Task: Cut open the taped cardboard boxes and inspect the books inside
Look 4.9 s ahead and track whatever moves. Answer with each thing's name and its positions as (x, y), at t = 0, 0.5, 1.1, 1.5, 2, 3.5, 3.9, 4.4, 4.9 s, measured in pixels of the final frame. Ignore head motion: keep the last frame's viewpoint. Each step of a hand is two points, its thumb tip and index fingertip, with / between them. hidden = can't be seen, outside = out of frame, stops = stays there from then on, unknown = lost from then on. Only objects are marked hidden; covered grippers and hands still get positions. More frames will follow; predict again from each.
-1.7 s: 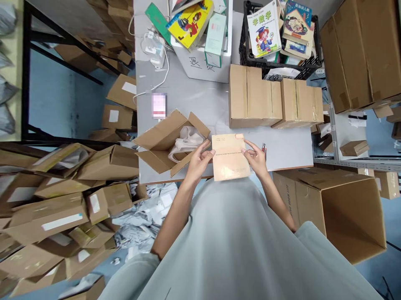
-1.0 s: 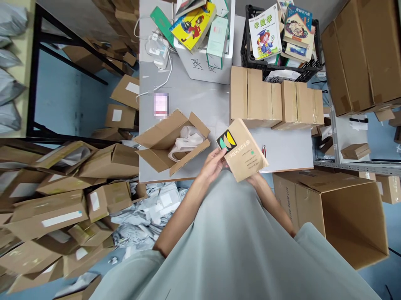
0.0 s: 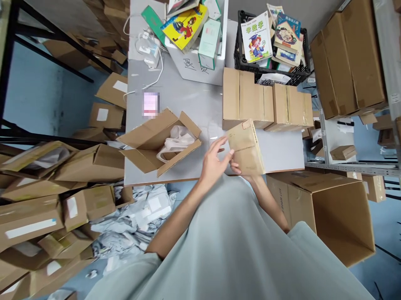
tan book with colorful cover logo: (246, 149) (243, 152) (224, 149) (225, 155) (227, 145) (245, 127) (253, 122) (287, 52) (289, 43)
left hand: (235, 150)/(231, 141) (228, 150)/(223, 140) (211, 148)/(211, 146) (211, 143)/(215, 153) (218, 148)/(216, 150) (249, 126)/(242, 126) (256, 123)/(248, 116) (291, 57)/(288, 39) (247, 133)/(242, 131)
right hand: (239, 145)/(231, 157) (228, 155)/(229, 163) (232, 148)/(236, 153) (228, 153)/(233, 158) (234, 152)/(233, 149) (268, 128)/(256, 130) (275, 127)/(265, 124) (318, 59)/(311, 56) (268, 123)/(264, 124)

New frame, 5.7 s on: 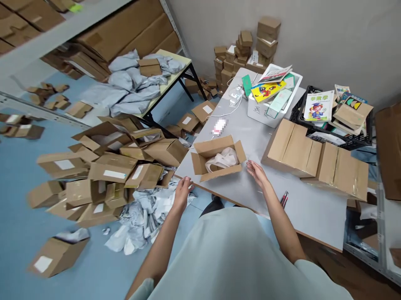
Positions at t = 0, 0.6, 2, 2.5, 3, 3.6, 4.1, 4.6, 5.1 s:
open cardboard box with white wrapping: (218, 159) (140, 170) hidden hidden hidden hidden hidden hidden hidden
small taped cardboard box with white label: (358, 179) (358, 179) (358, 179) (358, 179) (356, 199) (355, 202) (327, 228) (258, 189) (238, 173)
left hand: (187, 174)/(190, 176) (112, 182)/(128, 177) (240, 173)/(241, 170) (337, 208)/(329, 202) (315, 210)/(310, 204) (282, 213)/(281, 207) (252, 200)/(255, 195) (227, 170)/(230, 170) (220, 171)/(221, 168)
right hand: (250, 160)/(248, 161) (155, 180)/(170, 171) (278, 206)/(277, 205) (343, 188)/(349, 188) (333, 184)/(344, 186) (329, 207)/(345, 218) (313, 230)/(333, 251) (255, 216)/(269, 212) (250, 195)/(252, 182)

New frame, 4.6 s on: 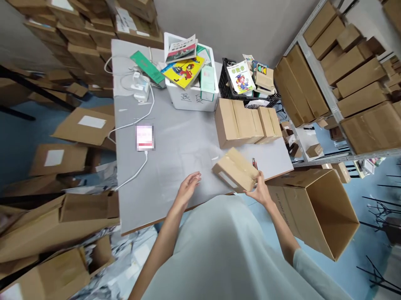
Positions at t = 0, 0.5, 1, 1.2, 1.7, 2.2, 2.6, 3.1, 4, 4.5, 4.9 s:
small taped cardboard box with white label: (236, 170) (211, 170) (217, 166) (213, 170) (211, 169) (211, 172) (211, 173) (211, 173) (206, 175) stops
left hand: (200, 175)/(201, 173) (190, 181)/(187, 178) (200, 175)/(192, 171) (195, 175)/(190, 173) (189, 186)/(191, 189) (184, 185)/(183, 186) (185, 188)/(185, 189) (188, 194)/(189, 193) (178, 180)/(177, 184) (172, 192)/(177, 199) (182, 191)/(186, 190)
right hand: (246, 191)/(253, 179) (231, 179)/(226, 169) (230, 165)/(228, 153) (226, 160)/(225, 153) (228, 177)/(226, 173) (228, 166)/(227, 164) (233, 167)/(230, 167) (232, 169)/(229, 172) (222, 169)/(221, 164) (226, 182)/(223, 176) (224, 177)/(223, 174)

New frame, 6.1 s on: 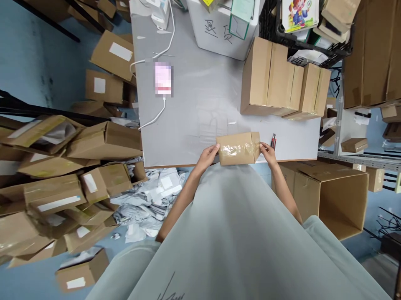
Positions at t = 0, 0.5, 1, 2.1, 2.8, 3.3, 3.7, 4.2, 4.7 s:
small taped cardboard box with white label: (238, 148) (220, 149) (223, 145) (223, 145) (225, 143) (226, 142) (224, 143) stops
red and black utility knife: (273, 142) (273, 142) (273, 142) (273, 142) (274, 143) (246, 131) (220, 142) (216, 145) (209, 147)
large taped cardboard box: (266, 77) (266, 77) (266, 77) (280, 89) (283, 85) stops
narrow taped cardboard box: (293, 88) (293, 88) (293, 88) (312, 94) stops
medium taped cardboard box: (315, 91) (315, 91) (315, 91) (334, 96) (330, 94) stops
left hand: (219, 144)/(224, 148) (193, 141)/(195, 142) (223, 98)/(217, 96) (278, 102)/(266, 94) unknown
right hand: (259, 143)/(259, 142) (247, 149)/(249, 145) (296, 118)/(299, 117) (317, 106)/(326, 108) (270, 146)/(274, 145) (251, 137)/(253, 128) (235, 143)/(230, 138) (232, 146)/(224, 143) (223, 147)/(216, 147)

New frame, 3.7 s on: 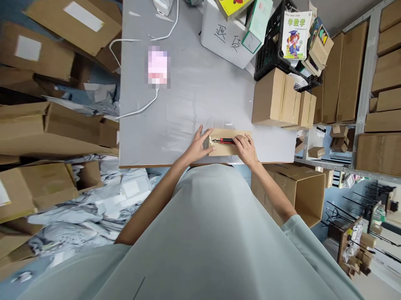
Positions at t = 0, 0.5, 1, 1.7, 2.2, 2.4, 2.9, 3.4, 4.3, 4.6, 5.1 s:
small taped cardboard box with white label: (229, 142) (229, 143) (229, 144) (232, 142) (233, 142) (235, 142) (242, 142) (270, 137) (256, 138) stops
red and black utility knife: (227, 141) (225, 143) (222, 144) (254, 142) (271, 141) (270, 143) (267, 149) (286, 145) (255, 148) (253, 148) (256, 150)
left hand: (217, 148)/(212, 129) (216, 149)/(213, 131) (215, 149)/(213, 131) (217, 149)/(211, 130) (217, 149)/(208, 131) (221, 150)/(216, 129) (241, 144)/(249, 130) (245, 142)/(250, 117) (238, 132)/(236, 129) stops
right hand: (237, 143)/(231, 139) (236, 146)/(226, 143) (230, 146)/(221, 146) (259, 143)/(248, 143) (271, 143)/(264, 143) (271, 148)/(265, 146) (260, 156)/(260, 150) (274, 151)/(275, 146) (250, 155)/(248, 146) (250, 157)/(246, 146) (254, 159)/(247, 151)

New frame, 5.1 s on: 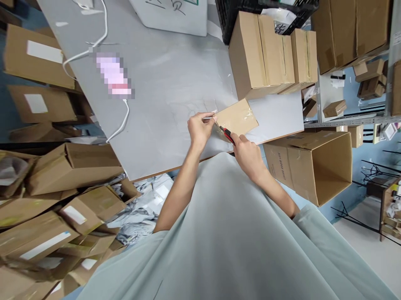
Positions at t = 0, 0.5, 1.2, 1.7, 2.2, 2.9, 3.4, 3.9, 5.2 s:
red and black utility knife: (228, 135) (237, 147) (247, 117) (258, 121) (255, 124) (257, 121) (262, 135) (280, 131) (224, 124)
left hand: (215, 118)/(215, 114) (213, 117)/(213, 114) (224, 133)/(210, 113) (226, 127)/(213, 106) (249, 131)/(250, 111) (253, 133)/(252, 112) (251, 133)/(252, 113) (256, 129)/(255, 101) (215, 136)/(211, 119)
right hand: (238, 144)/(229, 136) (245, 157)/(239, 147) (245, 123)/(247, 115) (256, 127)/(259, 120) (258, 130)/(255, 122) (262, 135)/(256, 123) (267, 146)/(262, 136) (280, 136)/(281, 129) (236, 124)/(227, 124)

